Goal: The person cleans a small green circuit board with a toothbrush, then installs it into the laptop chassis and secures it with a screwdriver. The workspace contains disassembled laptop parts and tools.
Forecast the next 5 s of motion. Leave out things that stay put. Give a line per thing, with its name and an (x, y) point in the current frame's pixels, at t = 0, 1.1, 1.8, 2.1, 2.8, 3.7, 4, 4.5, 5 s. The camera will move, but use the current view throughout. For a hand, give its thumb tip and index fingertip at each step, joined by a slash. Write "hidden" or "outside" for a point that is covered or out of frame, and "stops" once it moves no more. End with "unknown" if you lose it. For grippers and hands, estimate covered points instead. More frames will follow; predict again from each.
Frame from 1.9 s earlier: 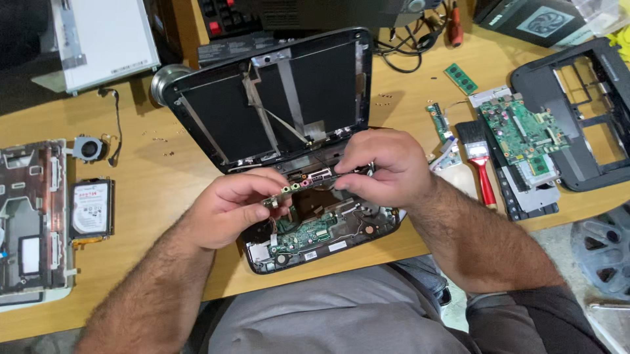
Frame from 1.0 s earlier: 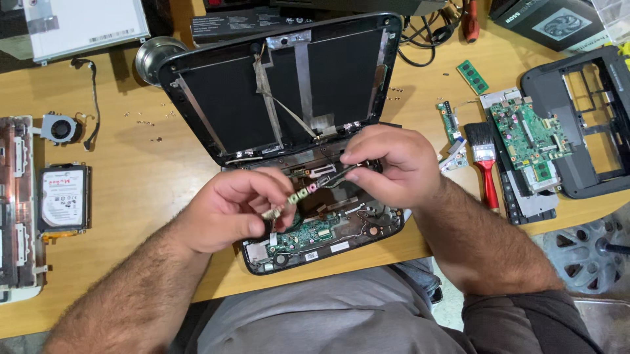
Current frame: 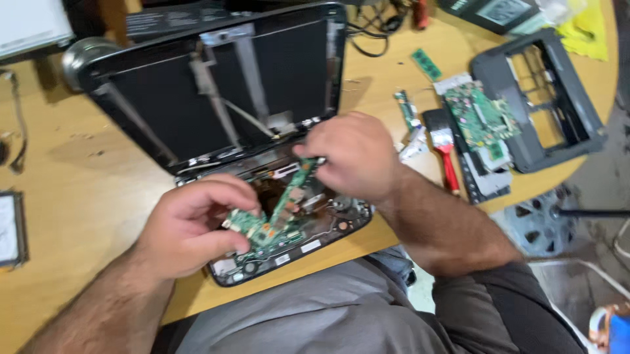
L-shaped green port circuit board: (285, 202) (277, 172) (279, 172) (283, 174) (250, 155) (228, 141) (216, 146) (201, 150) (230, 153)
pink and white toothbrush: (408, 148) (408, 148) (389, 175) (395, 170) (274, 205) (236, 191) (238, 191) (239, 199) (243, 205)
left hand: (253, 249)/(252, 209) (259, 225)/(257, 195) (268, 223)/(265, 196) (270, 228)/(267, 199) (235, 209)/(234, 173) (225, 204)/(223, 179) (224, 208)/(217, 183) (219, 215)/(207, 184) (224, 211)/(228, 190)
right hand: (310, 158)/(305, 151) (431, 146)/(428, 137) (382, 179)/(385, 181) (394, 179)/(395, 171) (321, 186)/(292, 177) (277, 186)/(279, 187) (277, 180)/(277, 182) (271, 191)/(270, 194) (273, 194)/(273, 196)

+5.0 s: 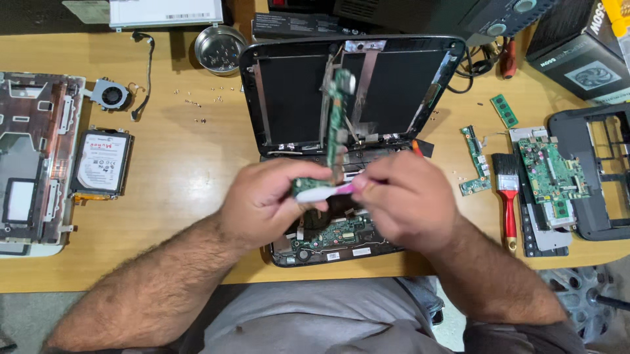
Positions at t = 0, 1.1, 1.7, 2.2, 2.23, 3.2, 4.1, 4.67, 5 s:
L-shaped green port circuit board: (337, 144) (332, 139) (332, 154) (333, 157) (339, 157) (336, 138) (322, 138) (325, 142) (324, 166)
pink and white toothbrush: (351, 188) (386, 154) (401, 149) (384, 158) (377, 162) (360, 162) (380, 139) (403, 129) (409, 157)
left hand: (315, 192)/(327, 174) (304, 182)/(305, 150) (307, 169)/(317, 156) (305, 163)/(326, 157) (305, 163)/(327, 159) (301, 164)/(323, 145) (302, 171)/(318, 143) (300, 172)/(318, 147) (296, 161)/(309, 159)
right hand: (359, 189)/(358, 191) (391, 159)/(387, 152) (422, 144)/(414, 147) (396, 156)/(398, 161) (388, 159)/(392, 164) (370, 164)/(381, 166) (385, 151)/(391, 156) (408, 140)/(414, 141) (409, 161)/(424, 159)

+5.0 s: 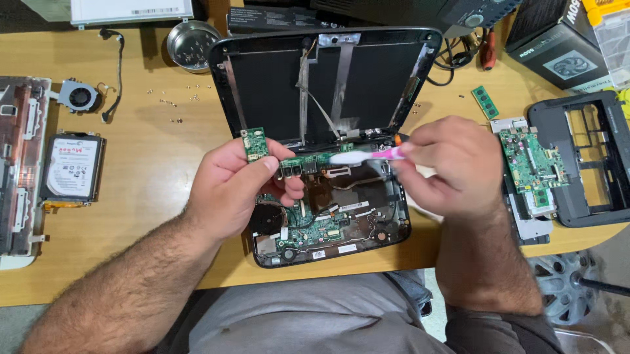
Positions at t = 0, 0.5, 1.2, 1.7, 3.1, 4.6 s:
L-shaped green port circuit board: (305, 164) (300, 163) (316, 171) (340, 188) (331, 203) (360, 210)
pink and white toothbrush: (391, 153) (394, 148) (509, 165) (438, 207) (434, 172) (434, 172)
left hand: (276, 160)/(290, 158) (267, 161)/(284, 159) (290, 182)/(297, 173) (317, 244)/(328, 218) (308, 255)/(321, 240) (345, 245)/(352, 239)
right hand: (391, 157)/(406, 155) (392, 152)/(411, 156) (486, 185)/(504, 168) (441, 226)/(444, 212) (367, 261)/(378, 233) (379, 231)/(386, 208)

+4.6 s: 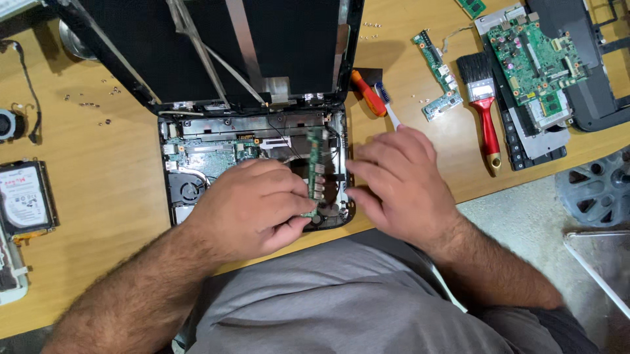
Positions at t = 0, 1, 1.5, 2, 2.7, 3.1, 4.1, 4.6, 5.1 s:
L-shaped green port circuit board: (315, 175) (324, 166) (330, 160) (335, 157) (335, 163) (333, 164) (330, 159) stops
left hand: (307, 217)/(311, 209) (309, 210)/(315, 200) (323, 206)/(327, 196) (329, 207)/(338, 190) (320, 210)/(317, 189) (303, 203)/(318, 187) (294, 203)/(294, 188) (303, 206)/(295, 191) (298, 206)/(300, 194)
right hand: (346, 192)/(348, 165) (336, 168)/(341, 135) (349, 160)/(348, 145) (345, 167)/(345, 153) (347, 176)/(342, 152) (336, 191)/(335, 152) (324, 202)/(323, 186) (320, 202)/(318, 186) (333, 203)/(334, 184)

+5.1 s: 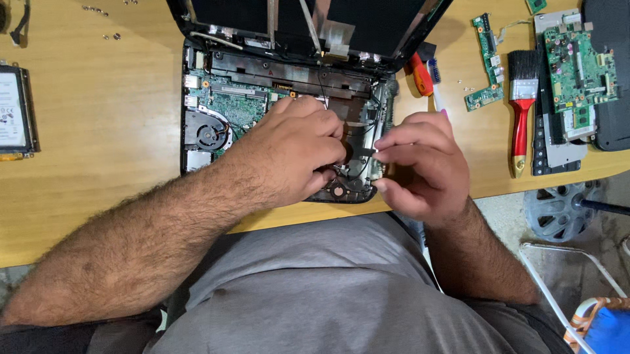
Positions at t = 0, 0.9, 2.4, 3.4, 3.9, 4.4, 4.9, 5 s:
L-shaped green port circuit board: (378, 133) (381, 135) (388, 138) (406, 134) (470, 145) (330, 112) (342, 104) (342, 100)
short black cable with white connectors: hidden hidden (249, 156) (258, 158) (288, 115) (246, 93) (315, 153) (329, 138)
left hand: (326, 175)/(332, 163) (321, 179)/(326, 177) (240, 177)/(239, 156) (249, 174)/(251, 166) (331, 145)/(334, 133) (309, 139)/(304, 120) (303, 154)/(324, 154) (303, 165)/(318, 163)
right hand: (377, 177)/(381, 157) (350, 174)/(358, 155) (353, 177)/(362, 168) (362, 184)/(370, 167) (539, 195)/(495, 164) (367, 146)/(343, 111) (387, 127)/(360, 102) (380, 133)/(364, 112)

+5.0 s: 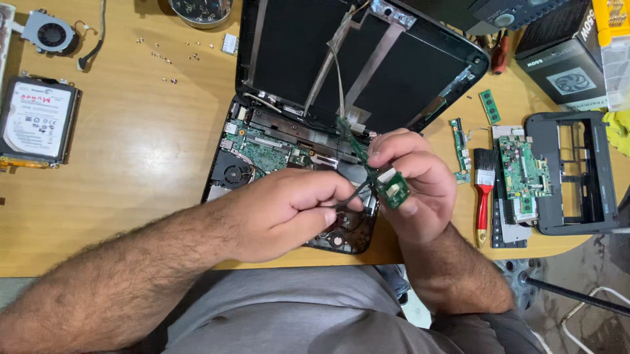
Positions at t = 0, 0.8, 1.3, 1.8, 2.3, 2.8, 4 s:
L-shaped green port circuit board: (374, 169) (374, 167) (374, 200) (363, 206) (355, 191) (351, 182) (340, 211)
short black cable with white connectors: (352, 195) (320, 175) (302, 213) (297, 181) (294, 171) (296, 154) (292, 169)
left hand: (333, 213)/(343, 213) (349, 209)/(351, 175) (343, 190)/(339, 184) (344, 198)/(329, 195) (343, 198)/(330, 191) (336, 184)/(324, 174) (343, 193)/(330, 180)
right hand: (402, 198)/(387, 180) (370, 218)/(370, 193) (391, 212)/(369, 191) (383, 212)/(360, 195) (368, 199)/(355, 177) (352, 193)/(347, 163) (356, 191)/(356, 174)

